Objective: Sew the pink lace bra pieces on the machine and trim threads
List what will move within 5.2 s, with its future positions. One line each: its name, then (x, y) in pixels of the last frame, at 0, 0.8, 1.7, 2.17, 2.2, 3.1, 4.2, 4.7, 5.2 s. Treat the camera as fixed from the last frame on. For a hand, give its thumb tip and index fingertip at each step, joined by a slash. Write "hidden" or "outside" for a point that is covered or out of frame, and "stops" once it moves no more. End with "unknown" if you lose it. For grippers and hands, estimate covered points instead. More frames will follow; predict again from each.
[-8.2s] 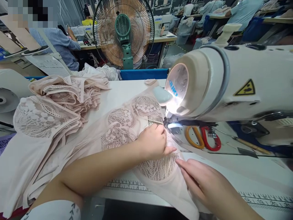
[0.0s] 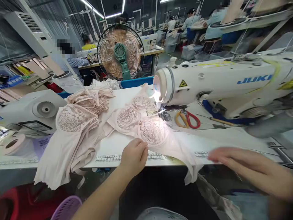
pink lace bra piece: (141, 126) (142, 120) (144, 119) (144, 115) (144, 116) (142, 110) (141, 108) (140, 106) (141, 104)
left hand: (144, 148)/(146, 146) (141, 136)/(140, 127) (156, 142)/(154, 123) (153, 134)/(153, 117) (153, 134)/(153, 117) (149, 128)/(151, 113) (163, 142)/(158, 129) (159, 138)/(157, 125) (153, 132)/(154, 123)

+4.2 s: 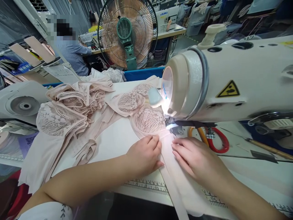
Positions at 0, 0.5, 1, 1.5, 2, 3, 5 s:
pink lace bra piece: (140, 112) (140, 109) (140, 106) (141, 106) (139, 104) (139, 101) (134, 99)
left hand: (165, 164)/(161, 143) (160, 156)/(159, 137) (153, 146)/(157, 134) (169, 161)/(171, 154) (169, 168)/(173, 156) (158, 139)/(165, 139) (155, 124)/(160, 119)
right hand: (177, 149)/(173, 148) (177, 150)/(174, 150) (192, 179)/(183, 172) (192, 176)/(182, 169) (186, 163)/(179, 161) (185, 153)/(174, 141) unknown

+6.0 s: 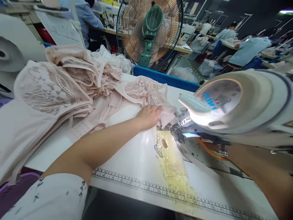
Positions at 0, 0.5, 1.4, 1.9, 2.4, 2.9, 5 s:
pink lace bra piece: (146, 95) (139, 156) outside outside outside outside outside
pink lace bra piece: hidden (139, 113) (112, 159) (123, 170) (126, 161) stops
scissors with orange and red handles: hidden hidden (203, 201) (208, 210) (206, 202) (201, 199) outside
left hand: (157, 118)/(159, 109) (158, 209)/(158, 202) outside outside unknown

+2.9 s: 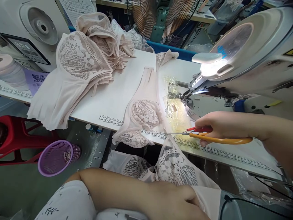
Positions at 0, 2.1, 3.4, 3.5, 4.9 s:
pink lace bra piece: (157, 168) (197, 161) (152, 182) (154, 179) (165, 160)
scissors with orange and red handles: (201, 135) (253, 198) hidden hidden (213, 180)
left hand: outside (195, 171)/(191, 160) (168, 187)/(160, 179) (162, 180)/(154, 172) (201, 171)/(186, 168)
right hand: (197, 139)/(208, 136) (236, 192)/(233, 189) unknown

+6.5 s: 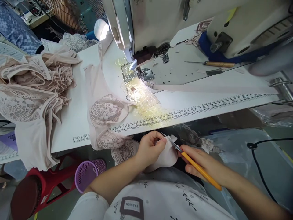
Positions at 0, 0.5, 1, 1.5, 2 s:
scissors with orange and red handles: (188, 158) (200, 149) (196, 147) (195, 148) (194, 148)
left hand: (168, 139)/(163, 142) (170, 142)/(167, 146) (172, 149)/(172, 144) (174, 151)/(174, 150) (175, 151)/(178, 152)
right hand: (182, 166)/(187, 163) (184, 153)/(189, 147) (179, 148)/(180, 145) (178, 150)/(183, 148) (177, 151)/(186, 148)

